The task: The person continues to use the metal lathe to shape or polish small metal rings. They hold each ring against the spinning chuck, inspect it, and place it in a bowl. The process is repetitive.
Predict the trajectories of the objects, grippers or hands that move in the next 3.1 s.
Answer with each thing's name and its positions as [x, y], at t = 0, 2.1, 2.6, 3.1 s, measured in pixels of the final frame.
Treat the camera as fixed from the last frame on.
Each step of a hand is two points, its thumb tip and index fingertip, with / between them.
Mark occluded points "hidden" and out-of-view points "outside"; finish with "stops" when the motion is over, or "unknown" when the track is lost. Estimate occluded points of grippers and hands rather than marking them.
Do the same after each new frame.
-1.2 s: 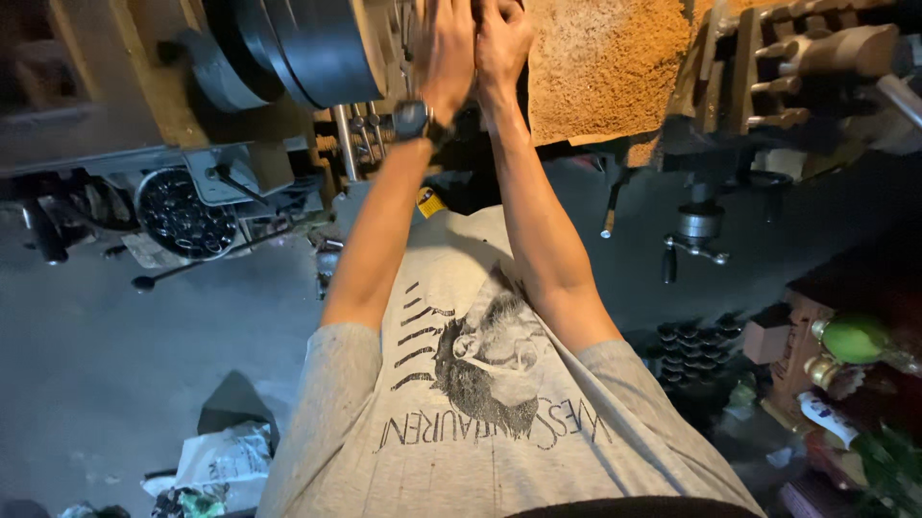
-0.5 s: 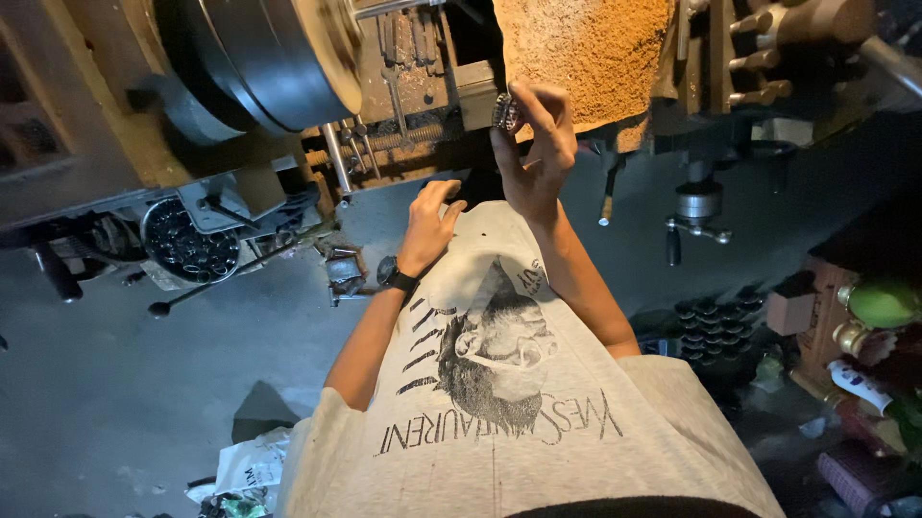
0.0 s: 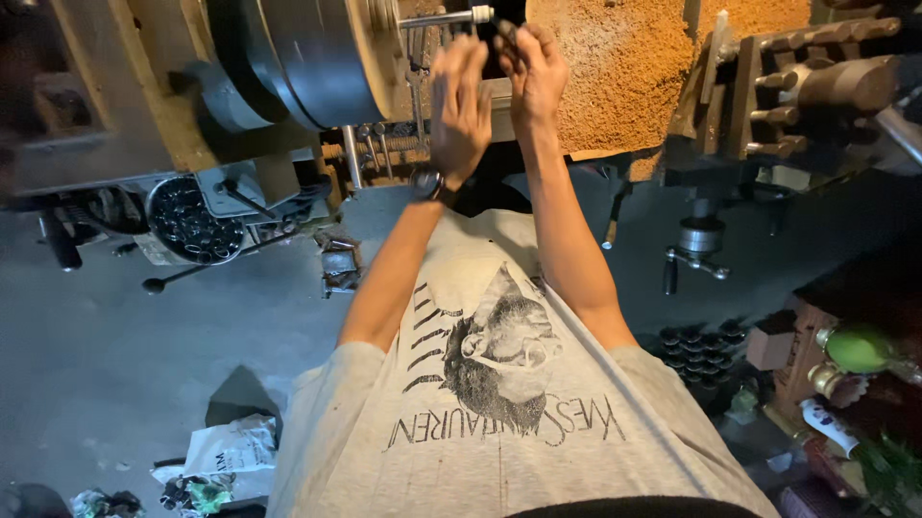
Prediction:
small shiny metal ring: [506, 32] [485, 16] stops
right hand: [522, 25]/[524, 17] [482, 8]/outside stops

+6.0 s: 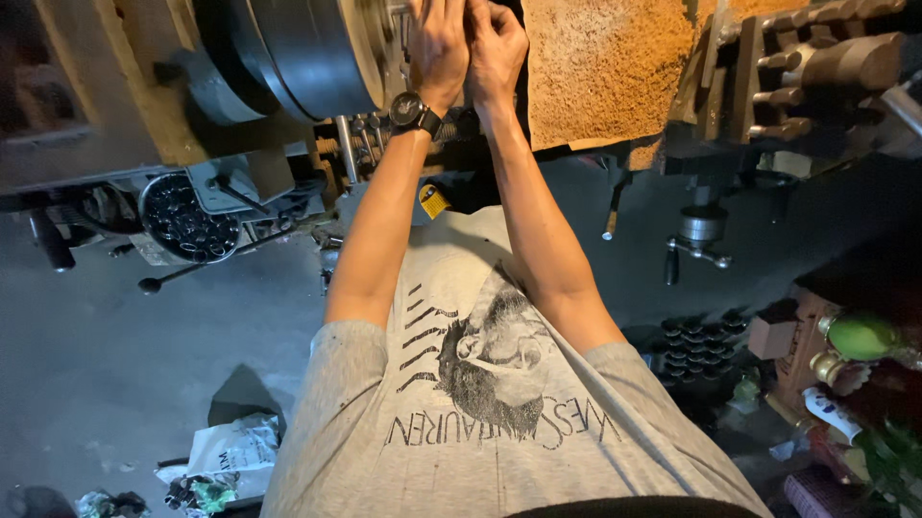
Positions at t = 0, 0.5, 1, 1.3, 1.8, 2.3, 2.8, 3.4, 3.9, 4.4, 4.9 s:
small shiny metal ring: hidden hidden hidden [527, 99] [473, 173] [240, 269] hidden hidden hidden hidden hidden
small shiny metal ring: hidden hidden hidden hidden hidden hidden hidden hidden hidden [507, 110] [474, 1]
right hand: outside outside outside/[474, 11] [526, 114]/[538, 86] [477, 187]/[475, 165] [516, 247]/[522, 224] [552, 234]/[561, 223] [526, 186]/[535, 172] [545, 172]/[550, 172] [514, 114]/[515, 99] outside

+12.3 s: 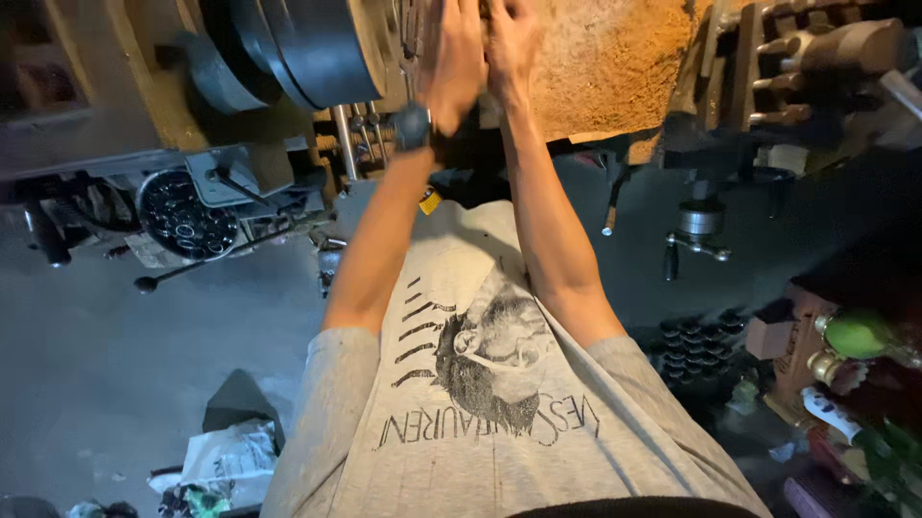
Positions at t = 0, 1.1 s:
left hand: [467, 32]/outside [485, 56]/[474, 17]

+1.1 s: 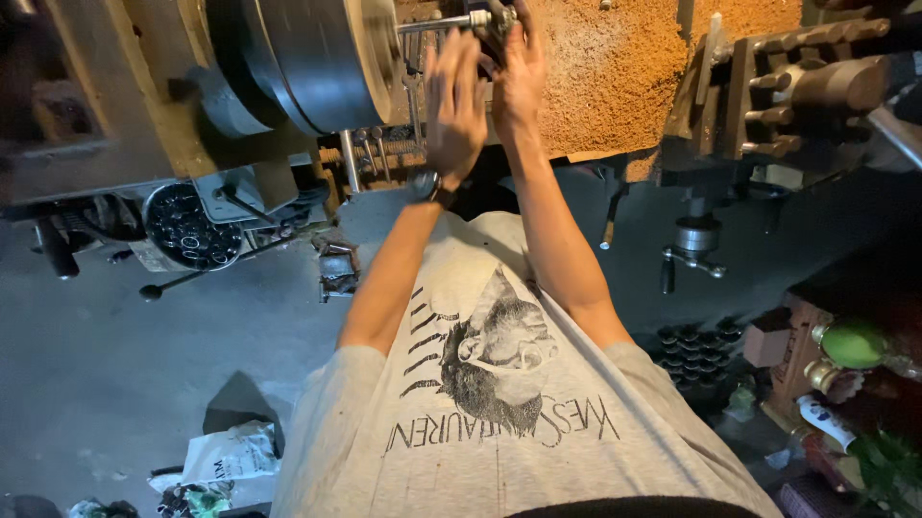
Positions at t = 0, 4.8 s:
right hand: [512, 18]/outside [484, 7]/[480, 28]

